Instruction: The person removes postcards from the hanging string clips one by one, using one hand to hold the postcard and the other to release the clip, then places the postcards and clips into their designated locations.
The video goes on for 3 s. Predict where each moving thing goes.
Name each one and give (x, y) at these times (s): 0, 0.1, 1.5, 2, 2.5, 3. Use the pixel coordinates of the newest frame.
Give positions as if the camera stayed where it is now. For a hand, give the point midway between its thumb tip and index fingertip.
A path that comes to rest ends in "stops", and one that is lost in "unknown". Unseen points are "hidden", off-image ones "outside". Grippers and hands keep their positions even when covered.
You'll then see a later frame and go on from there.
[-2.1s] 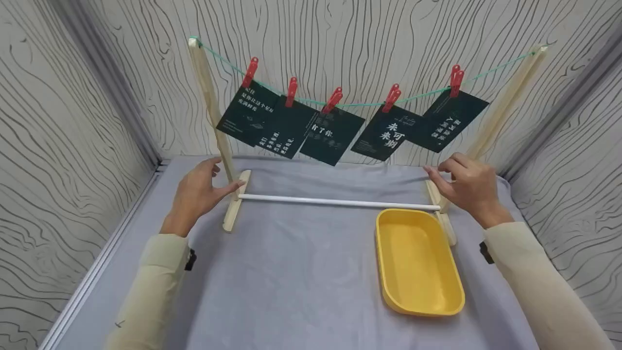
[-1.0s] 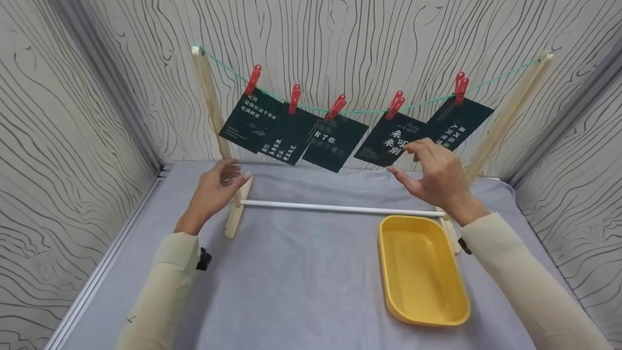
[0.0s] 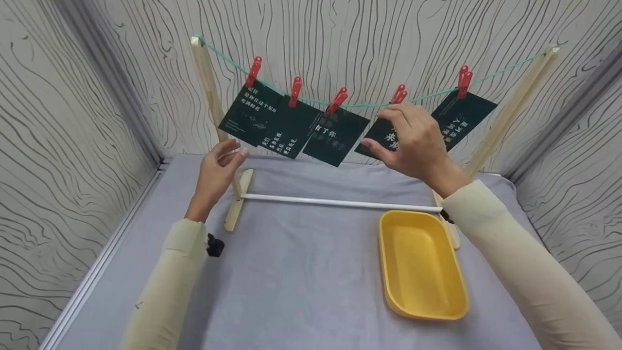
left hand: (249, 154) (249, 153) (259, 147) (256, 143) stops
right hand: (378, 135) (371, 131) (313, 93) (297, 82) (273, 72) (265, 70)

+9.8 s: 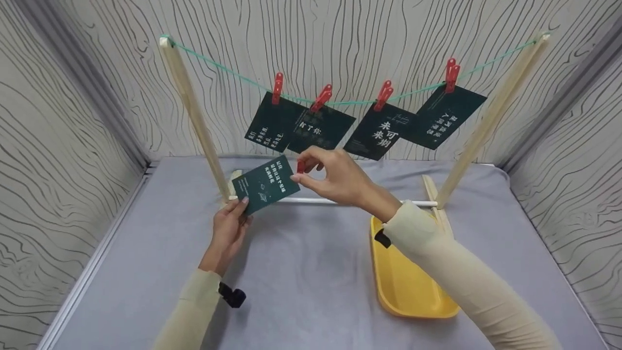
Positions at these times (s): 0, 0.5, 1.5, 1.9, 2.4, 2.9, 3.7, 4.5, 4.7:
dark green postcard with horizontal white text: (266, 185) (279, 193) (302, 239) (309, 246) (314, 254) (322, 256) (337, 267) (341, 263) (341, 263)
red plastic clip: (300, 168) (322, 181) (357, 206) (370, 213) (384, 219) (389, 228) stops
left hand: (255, 206) (266, 211) (295, 227) (306, 230) (315, 237) (324, 240) (343, 250) (345, 244) (345, 245)
right hand: (302, 182) (323, 195) (356, 219) (367, 224) (381, 232) (389, 242) (391, 240) stops

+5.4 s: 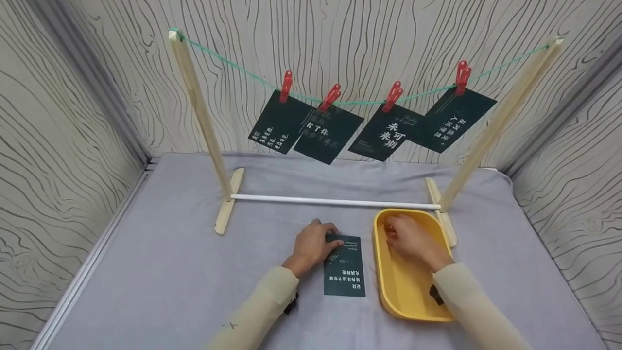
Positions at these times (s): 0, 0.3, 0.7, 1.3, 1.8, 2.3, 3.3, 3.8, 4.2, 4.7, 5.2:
left hand: (347, 246) (347, 246) (347, 246) (344, 241) (336, 228) (333, 226) (323, 220) (324, 215) (319, 206) (310, 196) (306, 187)
right hand: (392, 240) (393, 241) (397, 240) (399, 238) (398, 239) (397, 229) (385, 206) (373, 203) (372, 190) (376, 182) (368, 158)

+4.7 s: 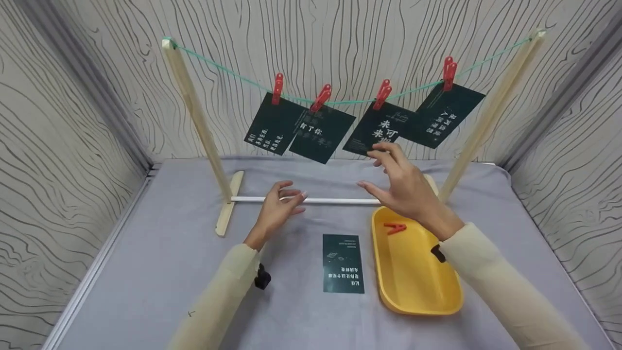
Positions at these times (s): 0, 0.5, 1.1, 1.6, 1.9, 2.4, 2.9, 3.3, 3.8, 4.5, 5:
left hand: (307, 196) (303, 186) (299, 181) (292, 172) (290, 170) (285, 166) (285, 164) (283, 162) (282, 157) (282, 154) (282, 152)
right hand: (370, 179) (361, 155) (347, 141) (340, 133) (330, 127) (315, 123) (311, 120) (306, 119) (294, 107) (291, 92) (284, 94)

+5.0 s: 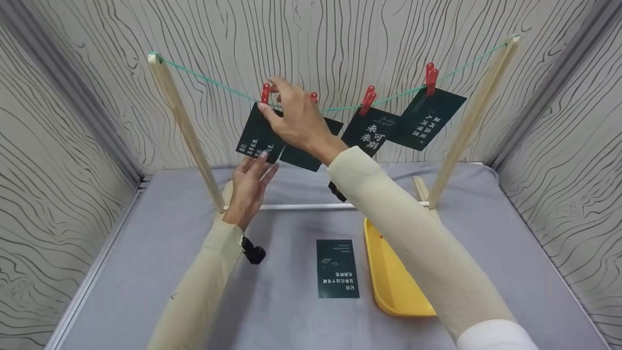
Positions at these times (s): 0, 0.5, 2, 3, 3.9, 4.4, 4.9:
dark green postcard with sideways white text: (261, 133) (261, 137) (264, 143) (265, 150) (262, 153) (257, 154) (255, 158)
red plastic clip: (265, 96) (263, 104) (264, 116) (267, 105) (266, 98) (270, 99) (274, 109)
left hand: (273, 159) (271, 160) (271, 168) (266, 175) (264, 177) (260, 178) (257, 182)
right hand: (272, 102) (268, 105) (267, 117) (270, 106) (271, 97) (277, 99) (280, 112)

